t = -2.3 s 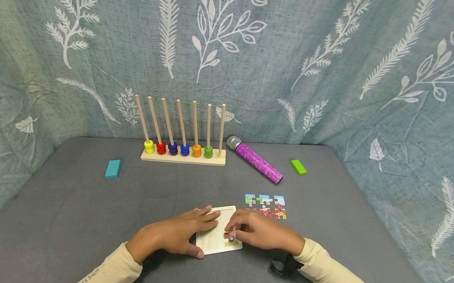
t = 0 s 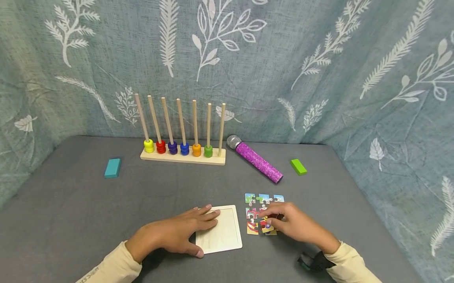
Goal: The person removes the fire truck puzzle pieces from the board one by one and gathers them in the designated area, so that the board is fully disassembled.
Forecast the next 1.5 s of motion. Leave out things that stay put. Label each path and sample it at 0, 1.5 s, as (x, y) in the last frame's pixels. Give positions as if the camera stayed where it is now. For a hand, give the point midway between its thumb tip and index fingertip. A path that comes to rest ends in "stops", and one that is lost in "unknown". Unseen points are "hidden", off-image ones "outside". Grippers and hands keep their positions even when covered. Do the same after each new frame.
fire truck puzzle corner piece with a wheel: (267, 225) (285, 227)
right hand: (253, 217) (271, 219)

